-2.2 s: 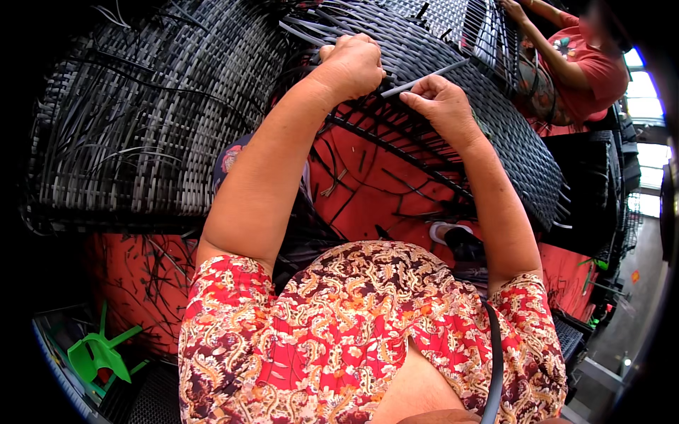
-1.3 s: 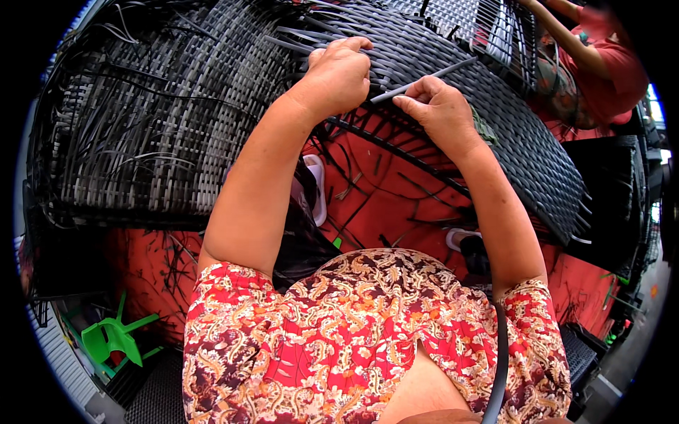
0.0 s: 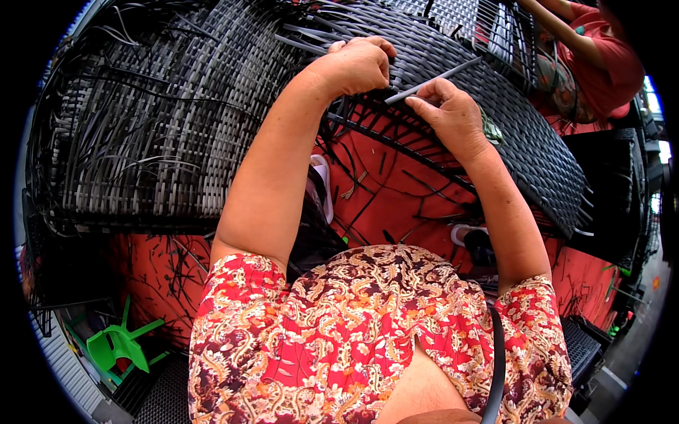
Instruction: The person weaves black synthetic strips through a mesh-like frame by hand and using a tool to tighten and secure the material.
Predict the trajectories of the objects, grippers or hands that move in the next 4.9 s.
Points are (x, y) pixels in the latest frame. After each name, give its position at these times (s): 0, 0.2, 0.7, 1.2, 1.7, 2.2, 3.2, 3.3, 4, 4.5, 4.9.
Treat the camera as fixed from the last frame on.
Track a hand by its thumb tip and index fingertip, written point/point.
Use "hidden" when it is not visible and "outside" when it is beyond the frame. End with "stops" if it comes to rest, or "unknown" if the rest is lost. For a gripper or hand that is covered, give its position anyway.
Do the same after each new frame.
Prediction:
metal weaving tool with green string: (446, 111) (446, 111) (449, 95) (424, 103) (403, 101) (401, 100) (406, 99) (406, 99) (410, 108) (484, 129) (519, 149)
black synthetic weaving strip: (388, 85) (391, 85) (391, 91) (393, 87) (387, 87) (388, 84) (386, 85) (385, 85) (400, 94) (405, 97) (457, 108)
left hand: (382, 84)/(379, 82) (382, 85)/(382, 81) (383, 91)/(383, 88) (385, 89)/(382, 85) (379, 90)/(381, 88) (376, 97)/(379, 93) (376, 87)/(374, 79) (376, 87)/(375, 80) (394, 92)/(388, 88) (373, 44)/(374, 53) (425, 57)/(427, 49)
right hand: (410, 102)/(422, 98) (409, 102)/(422, 97) (437, 105)/(445, 98) (403, 98)/(408, 93) (391, 108)/(402, 97) (393, 105)/(400, 100) (398, 107)/(409, 100) (398, 107)/(409, 101) (402, 113)/(411, 102) (463, 126)/(462, 123) (501, 147)/(507, 143)

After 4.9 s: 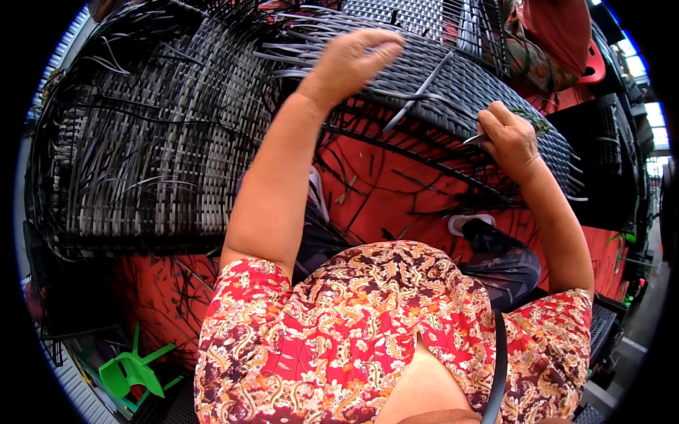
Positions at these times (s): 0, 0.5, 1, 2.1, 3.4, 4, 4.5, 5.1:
metal weaving tool with green string: (501, 131) (507, 125) hidden (468, 124) stops
black synthetic weaving strip: (435, 99) (408, 47) (405, 39) (422, 50) (392, 87) (394, 95) (401, 90) (402, 89)
left hand: (398, 53)/(400, 45) (413, 45)/(420, 45) (389, 41)/(403, 42) (408, 47)/(415, 48) (403, 81)/(397, 82) (394, 91)/(386, 94) (393, 86)/(386, 92) (395, 86)/(388, 93)
right hand: (483, 132)/(489, 127) (481, 119)/(485, 103) (419, 58)/(424, 57) (437, 115)/(439, 108) (430, 116)/(439, 112) (430, 116)/(439, 112) (437, 115)/(445, 114) (435, 113)/(445, 112)

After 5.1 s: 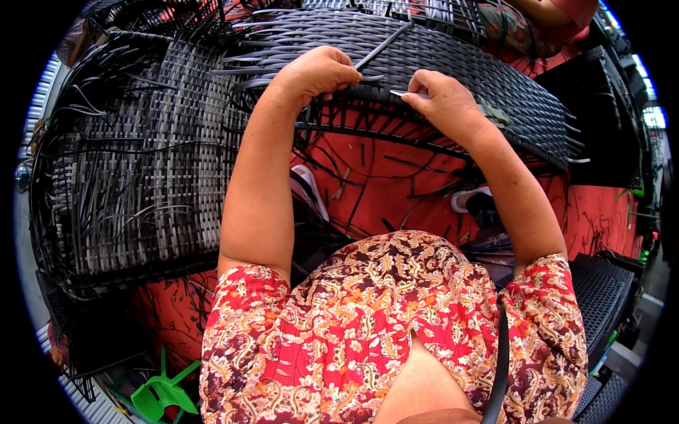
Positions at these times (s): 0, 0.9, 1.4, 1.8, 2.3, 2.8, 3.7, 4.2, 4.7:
metal weaving tool with green string: (440, 104) (438, 101) (437, 99) (411, 100) (416, 105) (411, 105) (432, 109) (424, 94) (434, 97)
black synthetic weaving strip: (368, 78) (377, 85) (386, 90) (380, 88) (381, 91) (380, 91) (392, 98) (386, 90) (370, 82)
left hand: (360, 76)/(354, 85) (371, 88)/(369, 88) (376, 91)/(377, 86) (370, 86)/(373, 81) (372, 89)/(375, 86) (367, 78)/(362, 78) (371, 84)/(369, 80) (368, 79)/(369, 81) (364, 70)/(366, 74)
right hand: (408, 97)/(418, 94) (408, 98)/(416, 95) (411, 106)/(413, 91) (391, 103)/(398, 93) (400, 111)/(406, 98) (400, 106)/(402, 97) (412, 115)/(418, 101) (405, 95)/(406, 87) (411, 96)/(422, 98)

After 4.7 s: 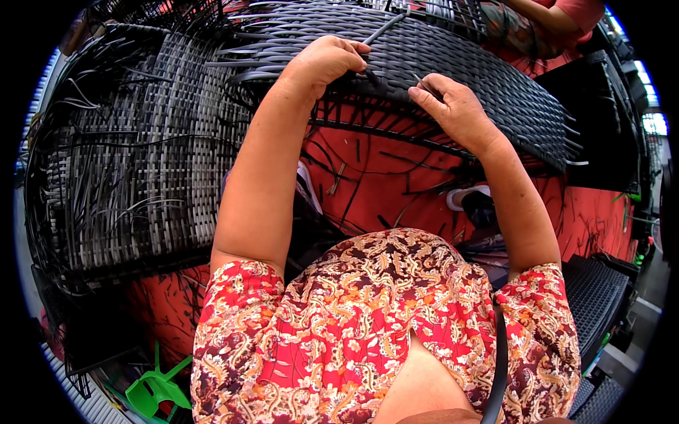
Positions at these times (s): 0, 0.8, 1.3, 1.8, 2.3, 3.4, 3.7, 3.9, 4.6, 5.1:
metal weaving tool with green string: (435, 94) (450, 101) (452, 94) (447, 103) (445, 100) (440, 95) (438, 94) (437, 94) (440, 92) (421, 90)
black synthetic weaving strip: (371, 77) (398, 68) (395, 74) (381, 60) (372, 74) (377, 81) (379, 83) (380, 83) (381, 87) (387, 87)
left hand: (366, 65)/(368, 69) (386, 63)/(386, 62) (387, 75)/(385, 80) (372, 59)/(376, 63) (369, 67)/(367, 66) (367, 77)/(369, 75) (371, 83)/(376, 81) (371, 82)/(378, 80) (375, 86)/(376, 82) (377, 79)/(369, 80)
right hand: (413, 93)/(423, 95) (419, 72)/(412, 82) (422, 78)/(416, 78) (413, 93)/(424, 89) (410, 93)/(420, 88) (408, 92)/(416, 88) (410, 92)/(418, 87) (410, 92)/(418, 87) (419, 96)/(427, 92) (399, 95)/(399, 84)

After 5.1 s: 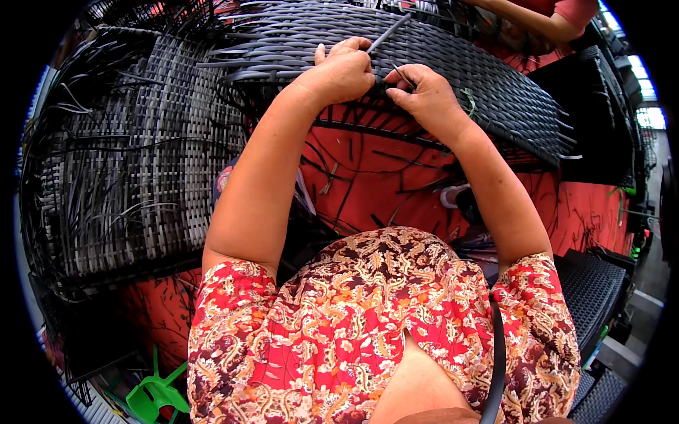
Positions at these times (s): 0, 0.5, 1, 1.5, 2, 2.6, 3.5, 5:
metal weaving tool with green string: (414, 87) (414, 87) (413, 86) (408, 84) (430, 106) (421, 90) (440, 103) (433, 59)
black synthetic weaving strip: (380, 85) (376, 85) (380, 85) (380, 89) (384, 91) (379, 91) (362, 83) (378, 83)
left hand: (369, 77)/(362, 78) (359, 76)/(349, 71) (369, 79)/(364, 80) (370, 84)/(372, 84) (367, 84)/(372, 82) (356, 85)/(366, 81) (348, 83)/(358, 80) (355, 83)/(369, 81)
right hand: (392, 93)/(392, 82) (390, 94)/(392, 83) (389, 95)/(391, 84) (388, 100)/(392, 87) (389, 102)/(396, 95) (397, 89)/(402, 82) (403, 89)/(411, 91) (395, 89)/(405, 78)

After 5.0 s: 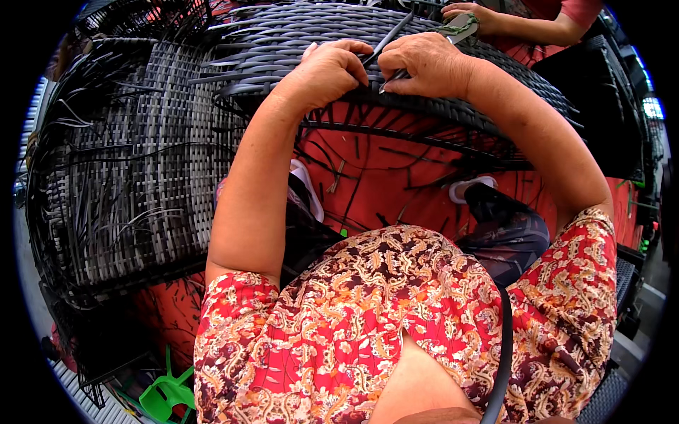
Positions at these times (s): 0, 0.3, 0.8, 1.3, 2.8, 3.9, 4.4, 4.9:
metal weaving tool with green string: (426, 55) (425, 69) (453, 72) (447, 100) (444, 145) (425, 93) stops
black synthetic weaving strip: (372, 83) (378, 90) (375, 91) (360, 59) (357, 68) (362, 83) stops
left hand: (349, 85)/(363, 82) (355, 96)/(367, 94) (355, 104)/(363, 102) (344, 60)/(349, 57) (342, 71)/(347, 70) (347, 79)/(348, 77) (343, 79)/(344, 73) (339, 80)/(340, 74)
right hand: (389, 88)/(399, 76) (394, 100)/(400, 89) (391, 104)/(398, 93) (407, 94)/(414, 93) (423, 71)/(404, 83) (397, 95)/(398, 88) stops

